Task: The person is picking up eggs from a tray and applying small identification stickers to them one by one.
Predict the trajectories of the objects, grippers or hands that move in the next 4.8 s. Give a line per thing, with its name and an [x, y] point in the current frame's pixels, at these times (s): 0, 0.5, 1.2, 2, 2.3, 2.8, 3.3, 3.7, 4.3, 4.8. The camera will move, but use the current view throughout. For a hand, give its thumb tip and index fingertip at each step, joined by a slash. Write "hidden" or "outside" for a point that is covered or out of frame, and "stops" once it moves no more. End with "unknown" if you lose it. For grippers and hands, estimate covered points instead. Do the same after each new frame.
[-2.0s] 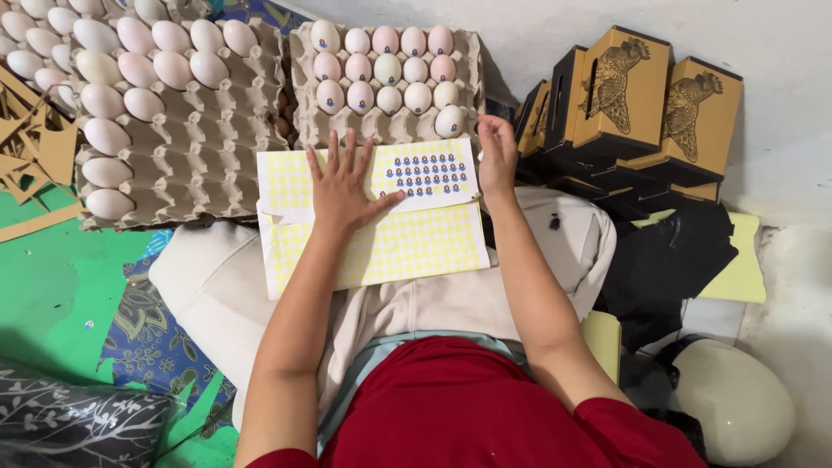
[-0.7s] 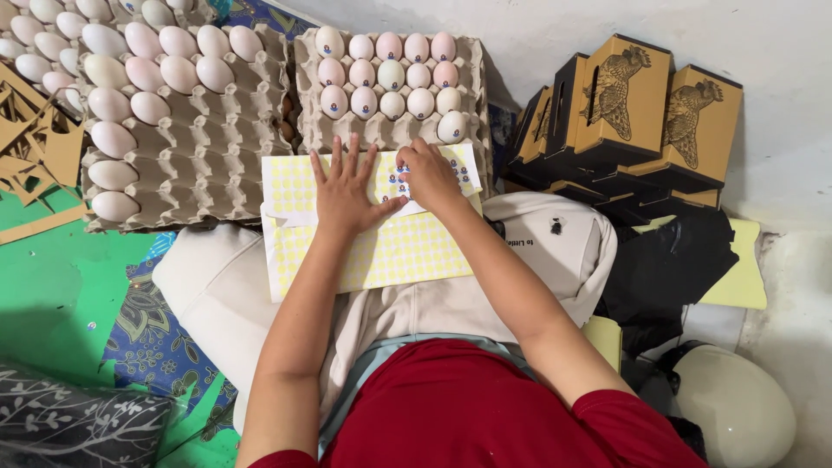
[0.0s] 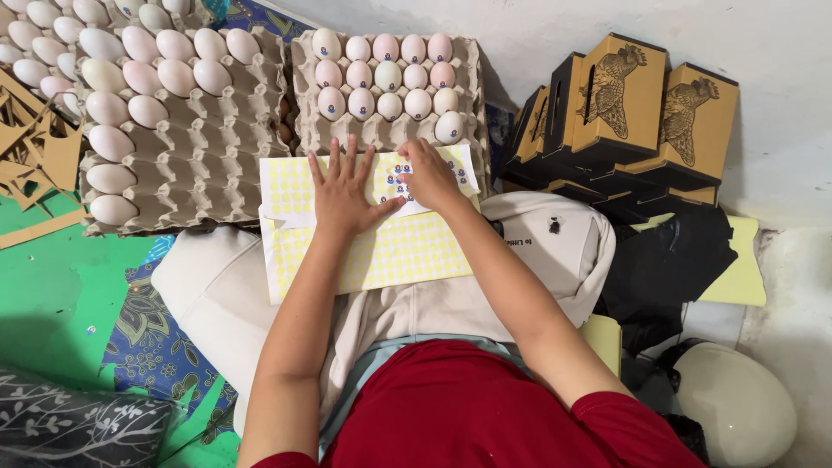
white egg: [212, 77] [212, 77] [212, 77] [247, 93] [339, 154] [388, 183] [394, 191] [392, 169] [390, 168] [396, 171]
crumpled white tissue: hidden [418, 161] [396, 192] [399, 168] [425, 146] [443, 160] [452, 154] [423, 160] [418, 154] [423, 141]
small blue sticker: hidden hidden [372, 191] [374, 167] [394, 137] [408, 143] [420, 152] [411, 145] hidden hidden
left hand: [406, 198]/[372, 149] [407, 199]/[373, 147] [267, 121]/[218, 99] [246, 95]/[229, 85] [323, 134]/[337, 114] [383, 165]/[394, 127] [396, 180]/[409, 136] [367, 155]/[392, 146] [362, 150]/[401, 150] [369, 152]/[401, 153]
right hand: [403, 172]/[402, 159] [403, 162]/[404, 162] [371, 187]/[376, 190] [375, 161]/[379, 168] [401, 136]/[401, 144] [411, 142]/[412, 144] [426, 139]/[446, 128] [424, 157]/[447, 114] [421, 144]/[415, 144] [420, 138]/[422, 131]

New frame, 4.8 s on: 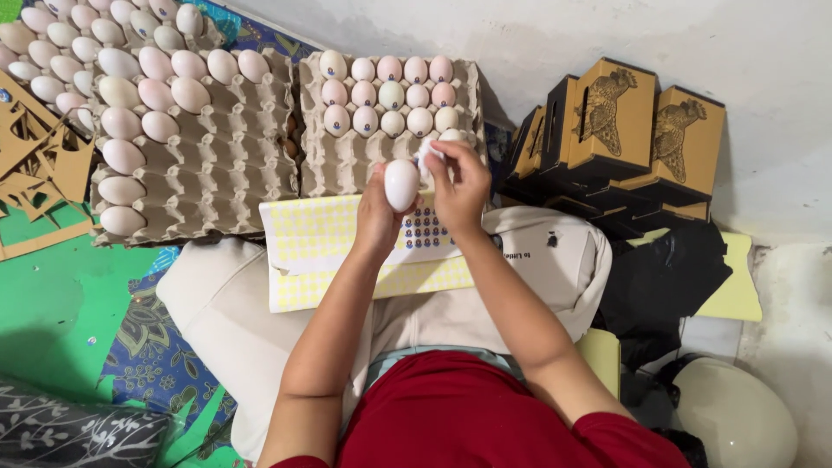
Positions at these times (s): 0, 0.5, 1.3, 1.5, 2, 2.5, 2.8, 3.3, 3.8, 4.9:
crumpled white tissue: [428, 156] [425, 159] hidden hidden hidden hidden [426, 159] [434, 181] hidden [447, 193]
right hand: [425, 153]/[427, 147] [424, 152]/[426, 145] [389, 192]/[385, 189] [405, 166]/[401, 164] [397, 177]/[391, 177] [388, 190]/[386, 186] [429, 149]/[426, 145] [409, 165]/[405, 165] [402, 182]/[397, 181] [440, 161]/[433, 157]

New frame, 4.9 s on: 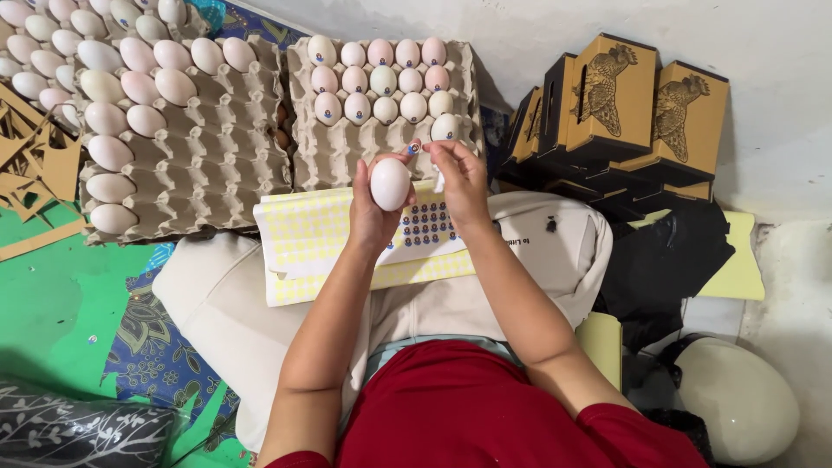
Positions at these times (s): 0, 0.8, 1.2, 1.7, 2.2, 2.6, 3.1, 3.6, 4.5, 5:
white egg: [390, 185] [417, 193] [399, 180] [402, 173] stops
crumpled white tissue: [439, 181] [457, 171] [470, 167] [444, 173] [446, 176] [443, 178] [446, 169] [439, 162] stops
small blue sticker: [413, 148] [425, 159] [442, 153] [409, 174] stops
left hand: [355, 159]/[402, 158] [413, 177]/[434, 168] [372, 158]/[407, 156] [385, 167]/[399, 143] [403, 181]/[406, 150] [407, 181]/[407, 151] [406, 180]/[405, 151] [392, 178]/[400, 147] stops
right hand: [431, 148]/[423, 145] [425, 161]/[428, 160] [447, 148]/[443, 157] [413, 174]/[416, 176] [419, 177]/[419, 178] [417, 179]/[418, 179] [416, 170]/[418, 167] [453, 151]/[429, 133] [424, 146]/[420, 147] [421, 144]/[419, 146]

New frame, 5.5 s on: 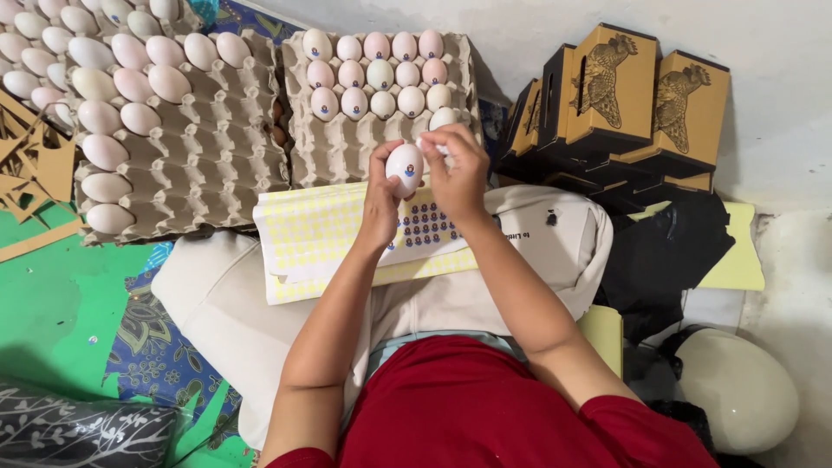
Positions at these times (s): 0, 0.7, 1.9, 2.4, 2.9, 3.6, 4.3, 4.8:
crumpled white tissue: [435, 148] [438, 160] hidden hidden [433, 172] [437, 163] [438, 170] [431, 174]
right hand: [422, 137]/[419, 137] [425, 148]/[422, 151] [399, 166]/[396, 165] [405, 168]/[399, 169] [413, 156]/[410, 159] [419, 149]/[415, 150] [418, 154]/[415, 157] [411, 160]/[407, 161]

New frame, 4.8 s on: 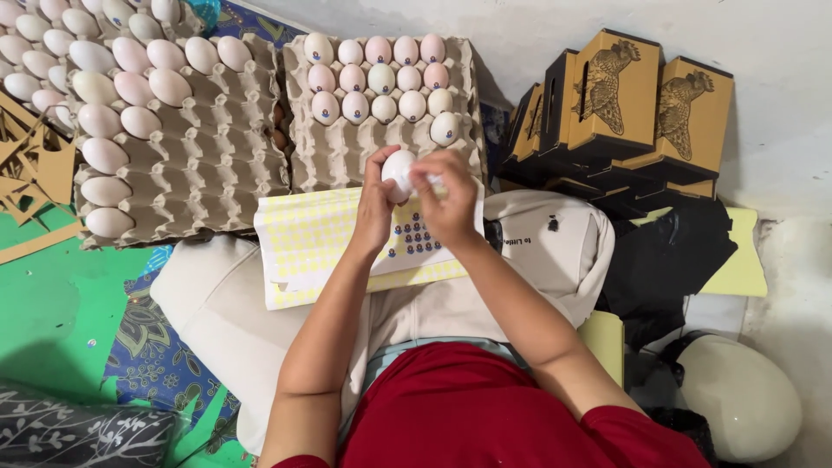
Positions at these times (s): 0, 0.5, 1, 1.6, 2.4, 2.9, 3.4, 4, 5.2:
white egg: [399, 173] [395, 172] [369, 167] [393, 168] [398, 176] [390, 166] [391, 163] [405, 173] [406, 172]
crumpled white tissue: [433, 181] [424, 183] [460, 152] [465, 151] [472, 149] [475, 162] [423, 160] [443, 159] [451, 139]
small blue sticker: [395, 173] [380, 169] [364, 166] [375, 168] [390, 172] [391, 164] [396, 163] [407, 176] [403, 174]
left hand: [387, 181]/[396, 150] [384, 180]/[392, 150] [352, 173]/[362, 139] [390, 180]/[389, 145] [373, 179]/[398, 144] [395, 186]/[383, 141] [398, 179]/[386, 140] [406, 191]/[405, 144] [408, 192]/[406, 146]
right hand: [412, 167]/[409, 168] [403, 166]/[398, 169] [463, 140]/[464, 135] [402, 171]/[389, 173] [465, 138]/[465, 134] [479, 140]/[464, 134] [410, 160]/[428, 129] [417, 151]/[419, 153] [439, 128]/[440, 124]

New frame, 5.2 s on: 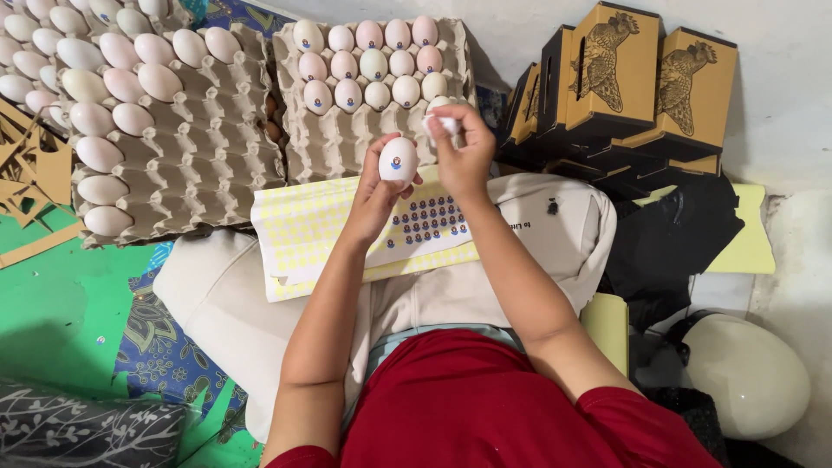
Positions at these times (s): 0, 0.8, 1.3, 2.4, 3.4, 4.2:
white egg: [398, 161] [411, 132] [412, 114] [413, 121] stops
crumpled white tissue: [442, 126] [446, 124] hidden [459, 151] [457, 142] hidden
small blue sticker: [397, 164] hidden hidden [415, 131] stops
left hand: [401, 181]/[397, 135] [419, 176]/[369, 114] [387, 185]/[366, 177] [381, 180]/[362, 169] [339, 144]/[316, 144] [398, 188]/[375, 143]
right hand: [430, 115]/[431, 111] [411, 127]/[423, 121] [400, 123]/[419, 105] [439, 191]/[441, 154] [433, 135]/[447, 140] [401, 155]/[412, 144]

